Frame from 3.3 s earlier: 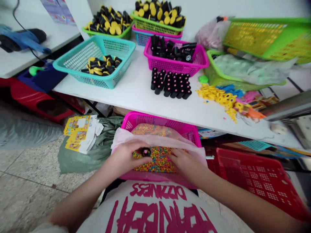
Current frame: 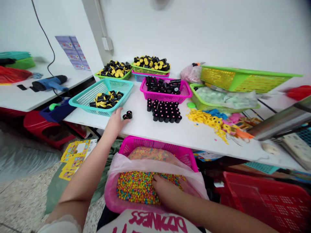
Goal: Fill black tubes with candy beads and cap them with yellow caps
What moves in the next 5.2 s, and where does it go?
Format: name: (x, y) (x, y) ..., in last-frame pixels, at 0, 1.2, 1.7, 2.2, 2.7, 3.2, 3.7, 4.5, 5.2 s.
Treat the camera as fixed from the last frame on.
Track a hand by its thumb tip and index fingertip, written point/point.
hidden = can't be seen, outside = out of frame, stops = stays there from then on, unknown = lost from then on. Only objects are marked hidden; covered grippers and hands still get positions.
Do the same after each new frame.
black tube with pink center: hidden (141, 190) (138, 186) (136, 187) (137, 167) (124, 117) stops
black tube with pink center: hidden hidden hidden hidden hidden hidden hidden (135, 146) (146, 186)
small pink scoop: hidden (150, 186) (148, 184) (142, 188) (166, 187) hidden hidden hidden hidden
left hand: (130, 118)/(125, 109) (143, 196)/(144, 189) (144, 192)/(147, 184) (145, 193)/(147, 183) (138, 171)/(138, 162) (126, 122)/(121, 115) (149, 103)/(151, 100) (138, 150)/(137, 142) (149, 194)/(150, 184)

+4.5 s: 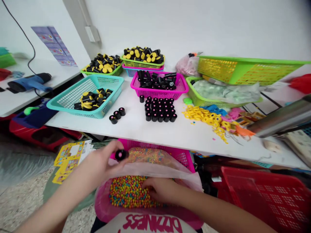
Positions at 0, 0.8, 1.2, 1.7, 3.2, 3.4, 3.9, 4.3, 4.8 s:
black tube with pink center: (121, 155) (136, 197) (136, 199) (117, 165) (111, 120) stops
black tube with pink center: hidden hidden hidden hidden (138, 119) (130, 180) (129, 200) (127, 201) (117, 186)
left hand: (124, 160)/(123, 150) (139, 206)/(140, 194) (138, 208)/(141, 195) (119, 170)/(119, 159) (141, 126)/(140, 118) (132, 186)/(136, 175) (129, 210)/(133, 197) (129, 209)/(134, 197) (119, 188)/(123, 175)
right hand: (151, 193)/(141, 190) (141, 209)/(135, 197) (142, 212)/(134, 208) (161, 192)/(154, 195) (148, 191)/(138, 185) (145, 194)/(137, 189) (138, 201)/(129, 194) (132, 214)/(126, 205) (159, 196)/(148, 197)

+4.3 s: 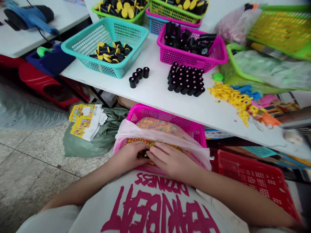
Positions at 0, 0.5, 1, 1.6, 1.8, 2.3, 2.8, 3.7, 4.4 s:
black tube with pink center: (145, 154) (142, 140) (138, 79) stops
black tube with pink center: hidden hidden hidden (172, 82) (170, 88) (146, 153) (144, 154) (134, 86) (135, 84)
small pink scoop: hidden (168, 156) hidden hidden hidden (157, 153) (157, 150) hidden hidden
left hand: (147, 159)/(152, 152) (145, 142)/(147, 133) (135, 88)/(127, 74) (175, 85)/(175, 77) (172, 91)/(172, 83) (145, 158)/(147, 153) (148, 160)/(150, 154) (143, 90)/(139, 82) (162, 103)/(165, 92)
right hand: (155, 161)/(148, 155) (173, 156)/(163, 155) (161, 158)/(154, 152) (160, 155)/(153, 152) (162, 154)/(155, 152) (158, 155)/(151, 151) (157, 156)/(149, 152) (158, 156)/(151, 153) (160, 153)/(152, 148)

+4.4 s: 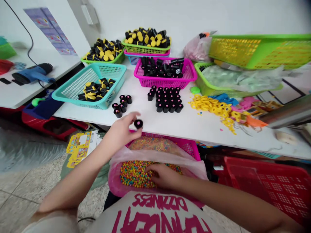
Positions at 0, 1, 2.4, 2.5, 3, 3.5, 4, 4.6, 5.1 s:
black tube with pink center: (138, 124) (137, 181) (116, 114) stops
black tube with pink center: hidden hidden (150, 95) (151, 92) (138, 134) (138, 182) (140, 181) (142, 182) (113, 131)
small pink scoop: hidden hidden hidden hidden hidden hidden (145, 179) (150, 173) hidden
left hand: (140, 130)/(141, 120) (138, 190)/(141, 183) (151, 98)/(147, 92) (152, 96)/(149, 92) (138, 140)/(140, 133) (137, 191)/(142, 177) (138, 190)/(143, 176) (142, 191)/(146, 178) (115, 135)/(110, 126)
right hand: (153, 179)/(144, 173) (145, 193)/(137, 188) (151, 180)/(143, 179) (152, 179)/(143, 178) (150, 180)/(144, 175) (144, 190)/(136, 184) (145, 193)/(138, 184) (156, 171)/(146, 172) (163, 175)/(154, 175)

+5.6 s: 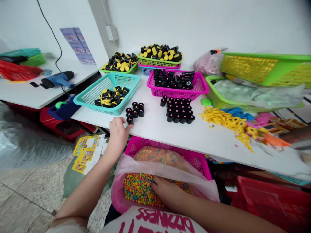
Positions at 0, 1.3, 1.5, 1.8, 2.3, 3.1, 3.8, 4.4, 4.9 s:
black tube with pink center: hidden (141, 187) (141, 199) (144, 194) (143, 187) (145, 197) (146, 195) (126, 121) (128, 120)
left hand: (133, 124)/(129, 121) (139, 191)/(145, 183) (140, 208)/(146, 199) (144, 203)/(147, 194) (145, 195)/(145, 184) (147, 204)/(150, 193) (148, 203)/(150, 190) (129, 124)/(124, 115) (160, 106)/(162, 97)
right hand: (158, 192)/(152, 190) (158, 198)/(151, 192) (157, 202)/(149, 197) (160, 193)/(148, 192) (173, 190)/(166, 190) (155, 200)/(147, 195) (164, 197)/(150, 198) (164, 188)/(158, 188) (159, 194)/(154, 190)

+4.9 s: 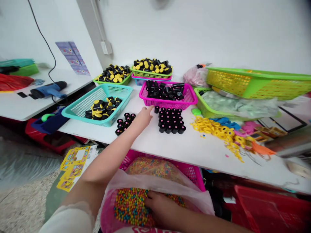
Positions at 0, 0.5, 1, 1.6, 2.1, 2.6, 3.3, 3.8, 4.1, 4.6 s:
black tube with pink center: (156, 109) (149, 116) (137, 221) (137, 219) (137, 219) (113, 136) (122, 129) stops
black tube with pink center: hidden hidden hidden hidden hidden hidden (163, 128) (157, 148) (137, 212) (135, 220)
small pink scoop: hidden hidden (147, 214) (148, 211) (148, 209) (152, 213) (153, 214) (154, 216) (154, 217) hidden
left hand: (151, 118)/(153, 109) (151, 122)/(151, 114) outside/(143, 216) (140, 229)/(142, 219) (139, 230)/(141, 212) (117, 140)/(108, 129) (155, 135)/(152, 125) (158, 153)/(159, 142) (136, 220)/(141, 208) (139, 230)/(141, 216)
right hand: (151, 216)/(146, 211) (155, 210)/(148, 211) (149, 216)/(140, 210) (139, 232)/(137, 224) (151, 209)/(143, 205) (162, 218)/(151, 215) (156, 203)/(151, 201) (161, 215)/(150, 210) (156, 218)/(146, 215) (145, 230)/(138, 217)

